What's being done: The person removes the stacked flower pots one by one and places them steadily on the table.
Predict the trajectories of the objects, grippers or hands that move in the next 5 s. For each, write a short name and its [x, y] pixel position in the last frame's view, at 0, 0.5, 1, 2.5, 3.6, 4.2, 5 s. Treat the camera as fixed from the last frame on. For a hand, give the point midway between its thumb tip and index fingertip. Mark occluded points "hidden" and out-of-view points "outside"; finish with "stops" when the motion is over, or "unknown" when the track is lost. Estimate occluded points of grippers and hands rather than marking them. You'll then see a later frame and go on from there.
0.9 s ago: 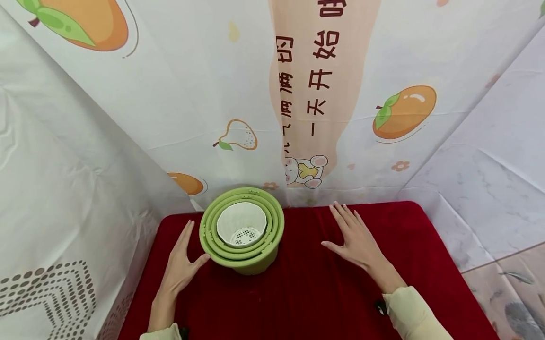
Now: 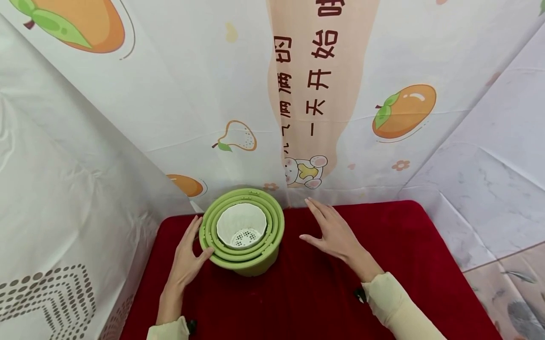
left hand: [205, 234] [208, 231] [212, 231] [214, 226] stops
right hand: [301, 220] [284, 218] [272, 217] [259, 216] [263, 216] [261, 213] [259, 209]

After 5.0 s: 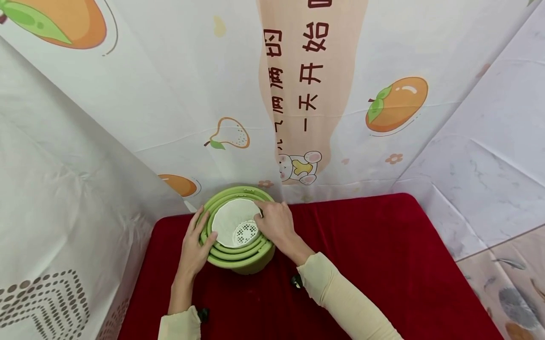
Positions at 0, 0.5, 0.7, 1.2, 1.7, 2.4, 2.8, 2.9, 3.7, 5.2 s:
white plastic flower pot: [237, 224] [237, 223] [237, 222] [237, 218] [237, 216] [237, 212] [236, 208] [236, 207] [242, 201] [276, 190]
right hand: [254, 208] [254, 206] [255, 204] [256, 200] [256, 197] [256, 194] [255, 189] [255, 188] [262, 181] [299, 172]

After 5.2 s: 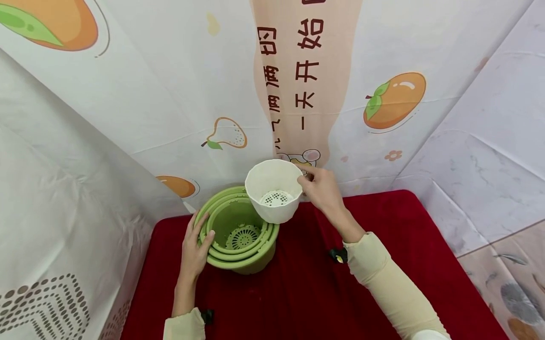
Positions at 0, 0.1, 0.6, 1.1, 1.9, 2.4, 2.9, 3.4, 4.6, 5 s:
white plastic flower pot: [274, 190] [278, 190] [287, 188] [295, 187] [312, 192] [325, 195] [336, 196] [345, 198] [362, 205] [366, 205]
right hand: [297, 171] [300, 171] [310, 170] [318, 170] [336, 177] [350, 182] [360, 185] [369, 189] [387, 197] [390, 198]

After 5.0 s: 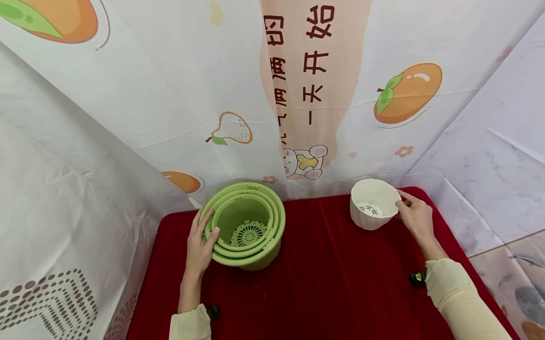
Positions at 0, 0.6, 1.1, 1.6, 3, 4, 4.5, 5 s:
right hand: [400, 195] [405, 197] [407, 197] [408, 197] [388, 190] [360, 191] [341, 194] [324, 195]

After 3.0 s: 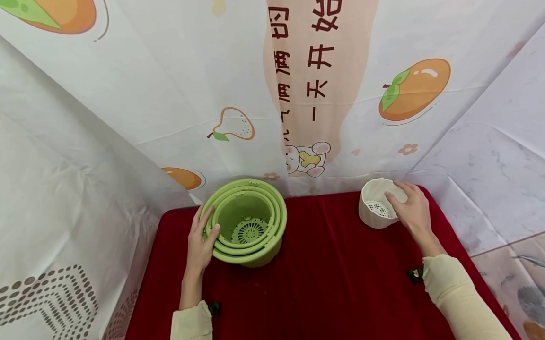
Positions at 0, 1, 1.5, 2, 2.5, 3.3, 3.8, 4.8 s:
right hand: [392, 188] [363, 189] [344, 192] [326, 193] [316, 195] [296, 197] [288, 198] [275, 203]

